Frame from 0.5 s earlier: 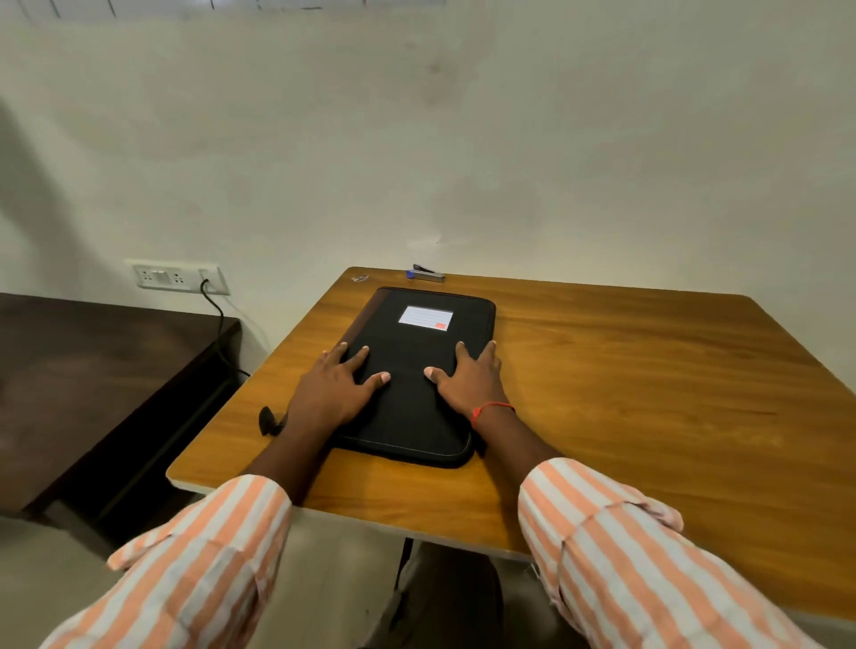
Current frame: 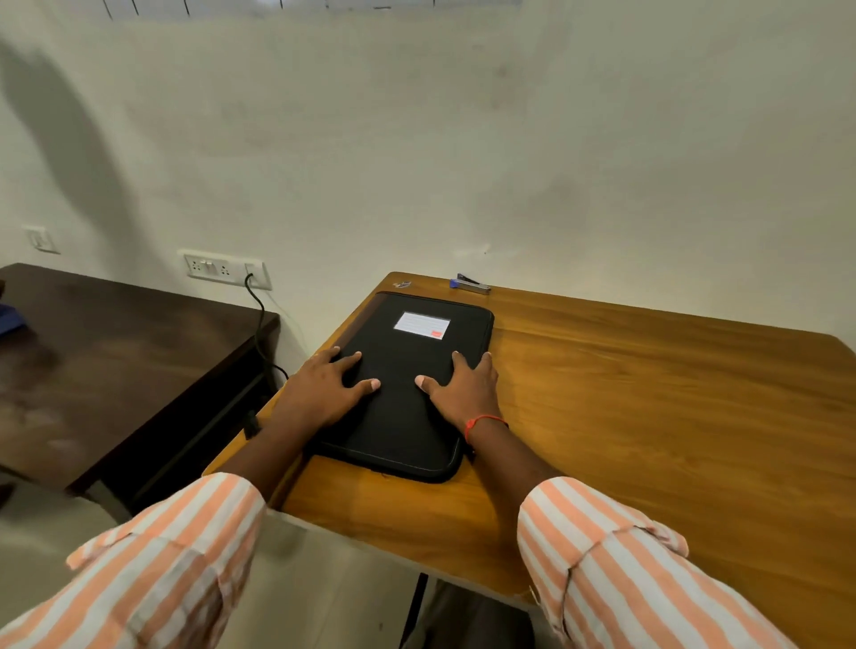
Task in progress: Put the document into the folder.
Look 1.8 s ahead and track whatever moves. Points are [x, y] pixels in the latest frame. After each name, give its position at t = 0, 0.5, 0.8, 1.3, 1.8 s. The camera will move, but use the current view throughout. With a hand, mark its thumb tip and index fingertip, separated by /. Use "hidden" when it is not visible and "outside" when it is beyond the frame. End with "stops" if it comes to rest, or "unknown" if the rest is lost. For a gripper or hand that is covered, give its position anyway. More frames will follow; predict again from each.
small blue and silver stapler: [469, 284] [469, 284] [459, 281] [441, 284] [437, 282]
left hand: [377, 377]/[357, 352] [455, 298]/[452, 294] [448, 290]/[446, 283] [428, 284]/[422, 265] [391, 297]/[371, 300]
right hand: [423, 374]/[460, 351] [469, 302]/[490, 294] [465, 290]/[468, 277] [460, 288]/[457, 273] [473, 291]/[478, 301]

